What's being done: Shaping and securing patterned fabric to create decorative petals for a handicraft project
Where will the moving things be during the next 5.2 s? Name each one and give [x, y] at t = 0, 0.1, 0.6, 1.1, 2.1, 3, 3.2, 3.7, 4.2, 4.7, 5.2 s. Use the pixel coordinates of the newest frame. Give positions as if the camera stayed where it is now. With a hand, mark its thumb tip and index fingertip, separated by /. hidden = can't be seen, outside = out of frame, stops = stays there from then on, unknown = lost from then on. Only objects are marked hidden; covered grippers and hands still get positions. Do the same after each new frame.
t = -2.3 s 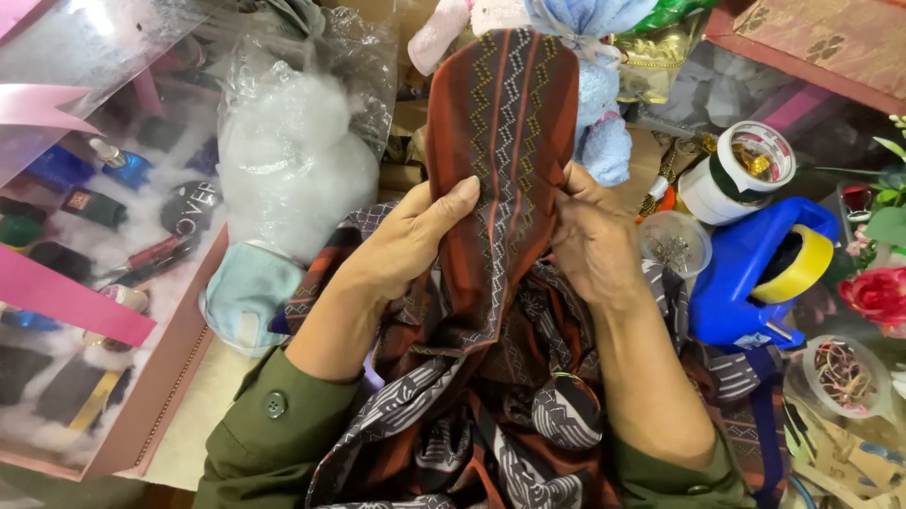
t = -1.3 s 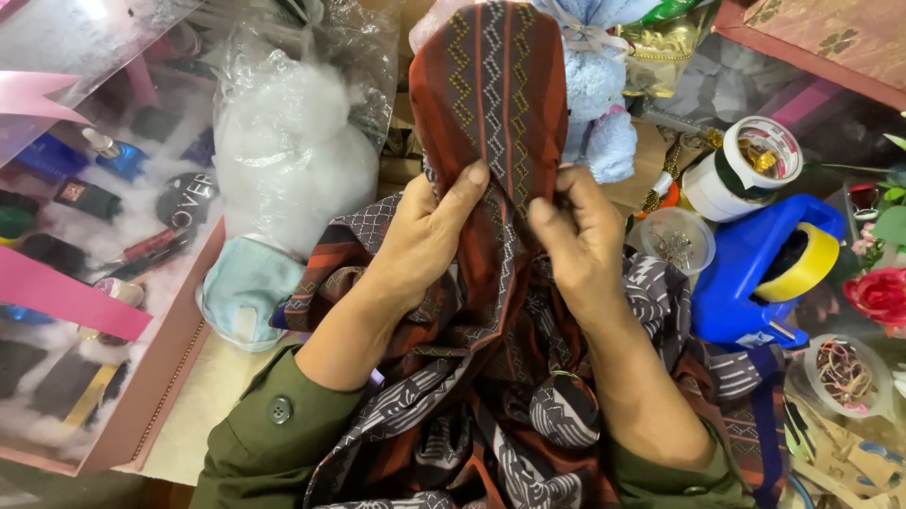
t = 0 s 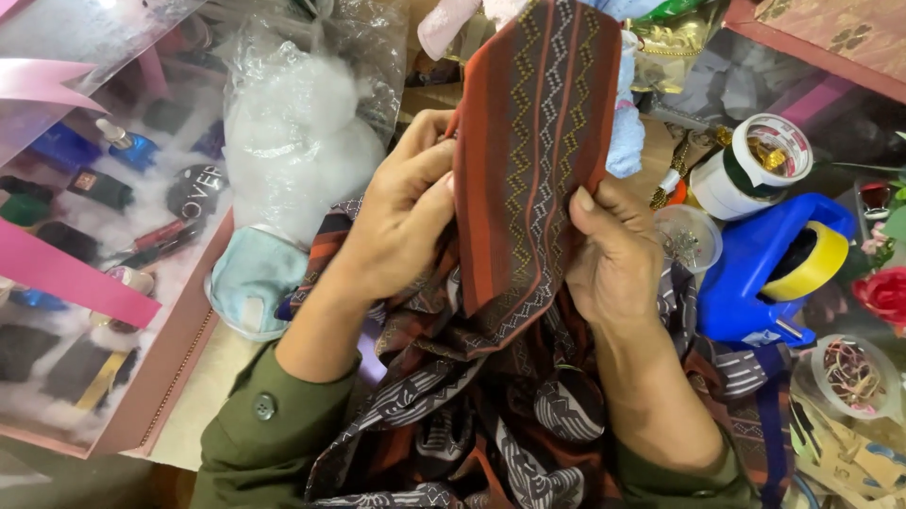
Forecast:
red and brown patterned fabric: [524, 240] [525, 241] [512, 243] [518, 242] [525, 257] [526, 268] [525, 268] [518, 274] [523, 279] [522, 291] [546, 264]
left hand: [465, 166]/[505, 143] [469, 185]/[509, 157] [491, 244]/[491, 233] [503, 211]/[512, 208] [512, 216]/[515, 224] [527, 219]/[532, 208] [514, 207]/[530, 198] [522, 239]/[537, 189] [546, 232]/[549, 177] [543, 244]/[551, 201] [474, 294]/[480, 259]
right hand: [574, 196]/[570, 162] [575, 194]/[567, 161] [559, 231]/[542, 201] [556, 215]/[531, 187] [558, 220]/[549, 194] [618, 189]/[619, 205] [608, 192]/[599, 188] [578, 229]/[561, 210] [561, 208]/[605, 210] [562, 234]/[555, 219] [647, 182]/[662, 136]

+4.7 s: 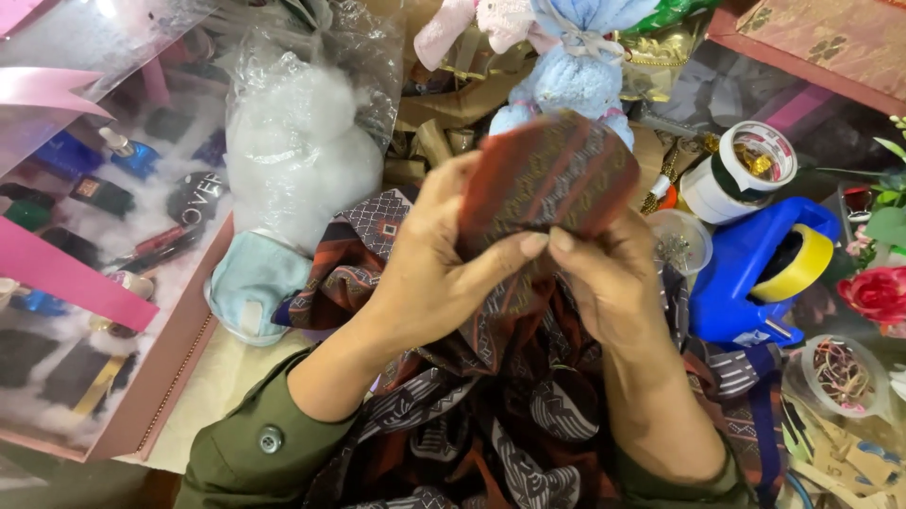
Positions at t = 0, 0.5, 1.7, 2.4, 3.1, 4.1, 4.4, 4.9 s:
red and brown patterned fabric: [517, 290] [540, 266] [554, 284] [559, 283] [548, 282] [561, 282] stops
left hand: [536, 243]/[543, 203] [470, 295]/[476, 260] [483, 213]/[499, 188] [524, 274]/[527, 234] [399, 210]/[474, 110] [554, 269]/[562, 237] [532, 273]/[575, 234] [536, 286]/[556, 269]
right hand: [555, 234]/[547, 220] [635, 185]/[649, 141] [633, 237]/[629, 213] [637, 240]/[625, 212] [636, 241]/[615, 177] [624, 236]/[631, 183] [633, 240]/[644, 185] [609, 249]/[617, 192]

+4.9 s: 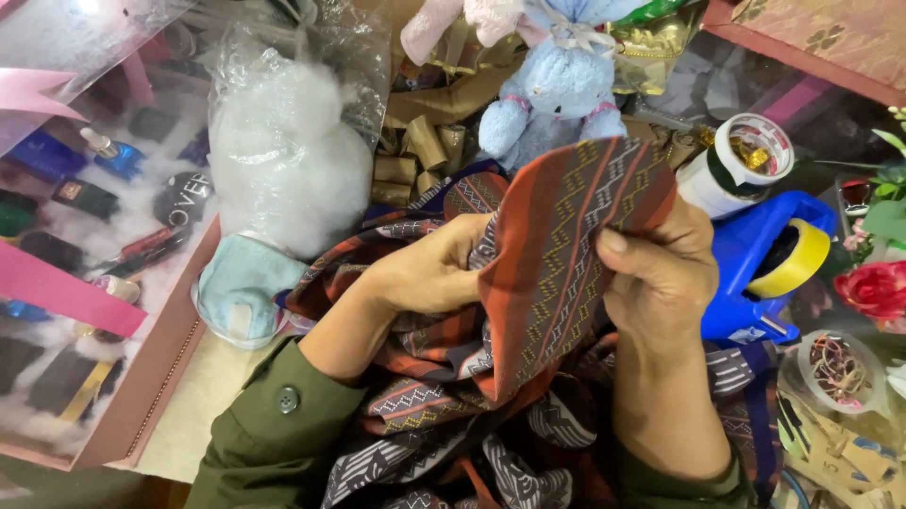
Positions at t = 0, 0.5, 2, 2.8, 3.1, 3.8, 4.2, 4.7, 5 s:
red and brown patterned fabric: [552, 283] [564, 278] [556, 265] [539, 246] [535, 243] [475, 259] [457, 237] [483, 255] [497, 260]
left hand: [526, 282]/[546, 264] [555, 266]/[553, 245] [542, 298]/[563, 285] [540, 285]/[557, 266] [536, 282]/[554, 264] [490, 210]/[485, 183] [455, 178]/[476, 168] [477, 196]/[482, 209] [509, 208]/[505, 199]
right hand: [601, 243]/[608, 185] [620, 210]/[630, 159] [615, 182]/[618, 146] [599, 218]/[600, 162] [595, 220]/[586, 167] [581, 197]/[582, 202] [398, 363]/[397, 344] [445, 339]/[456, 338] [448, 340]/[453, 334]

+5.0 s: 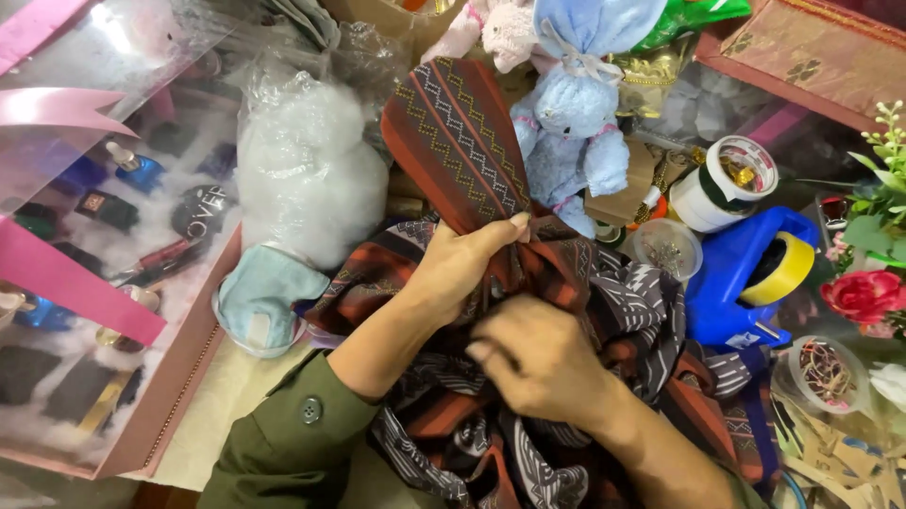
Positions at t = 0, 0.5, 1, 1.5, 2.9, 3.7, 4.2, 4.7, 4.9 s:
red and brown patterned fabric: [515, 269] [498, 270] [502, 224] [512, 235] [568, 256] [577, 263] [569, 259] [579, 254] [570, 261]
left hand: [526, 220]/[521, 213] [532, 227]/[521, 212] [539, 249]/[529, 225] [564, 280]/[557, 231] [544, 249]/[535, 232] [562, 266]/[564, 257] [550, 261]/[549, 254] [593, 279]/[562, 264] [548, 252]/[532, 267]
right hand: [471, 344]/[475, 339] [514, 267]/[515, 268] [482, 302]/[483, 304] [531, 228]/[525, 217] [591, 216]/[612, 201] [598, 230]/[618, 212] [596, 233]/[603, 206] [608, 228]/[636, 187] [634, 264]/[646, 235]

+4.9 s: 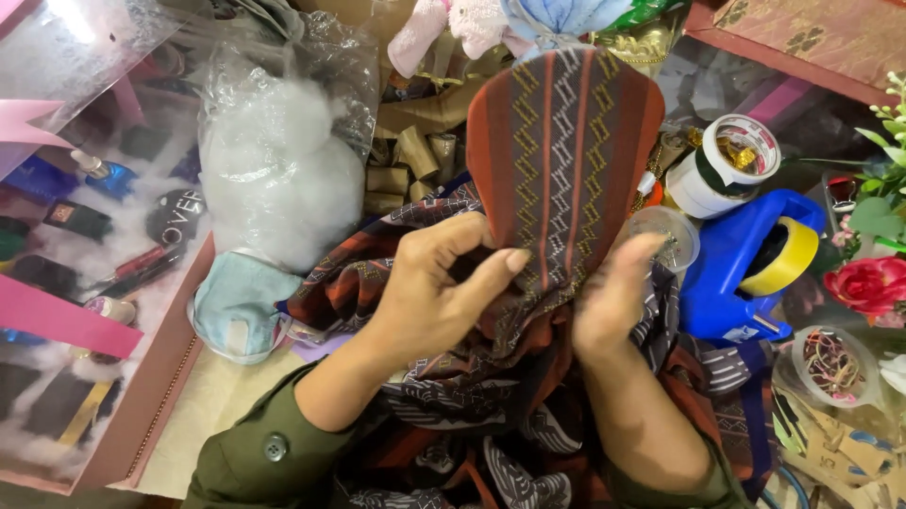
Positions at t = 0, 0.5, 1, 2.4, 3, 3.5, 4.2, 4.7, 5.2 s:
red and brown patterned fabric: [546, 262] [534, 270] [538, 276] [492, 273] [533, 261] [534, 260] [524, 259] [527, 263] [532, 266]
left hand: [513, 257]/[497, 273] [491, 259]/[488, 270] [501, 255]/[454, 267] [474, 209]/[465, 152] [538, 290]/[536, 257] [526, 306]/[550, 280] [560, 301]/[563, 289] [544, 293]/[550, 277] [559, 306]/[562, 288]
right hand: [619, 260]/[630, 229] [543, 259]/[538, 228] [564, 238]/[562, 233] [510, 244]/[510, 208] [564, 235]/[569, 214] [564, 237]/[570, 217] [566, 223]/[570, 211] [569, 258]/[581, 245] [593, 240]/[603, 242]

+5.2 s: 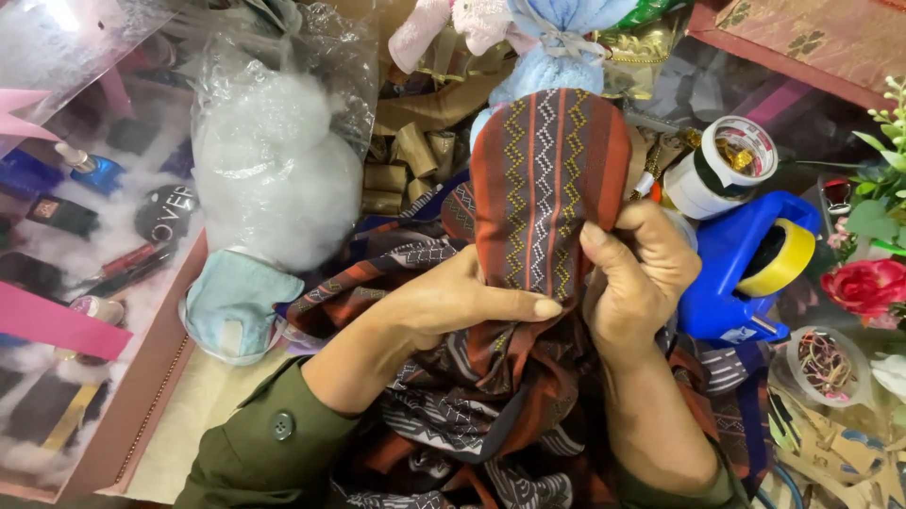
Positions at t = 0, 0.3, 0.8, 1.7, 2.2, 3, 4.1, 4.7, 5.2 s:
red and brown patterned fabric: [532, 264] [510, 257] [538, 288] [542, 289] [557, 293] [543, 271] [518, 244] [520, 248] [514, 243]
left hand: [560, 305]/[562, 287] [554, 298]/[549, 257] [553, 337]/[550, 322] [557, 342]/[551, 330] [568, 328]/[551, 351] [561, 307]/[551, 327] [546, 263]/[531, 285] [540, 283]/[521, 298] [538, 272]/[521, 289]
right hand: [594, 239]/[603, 241] [552, 222]/[551, 216] [603, 218]/[595, 199] [562, 223]/[600, 209] [610, 222]/[611, 166] [669, 185]/[643, 127] [596, 176]/[575, 169] [601, 206]/[593, 171] [596, 208]/[578, 178]

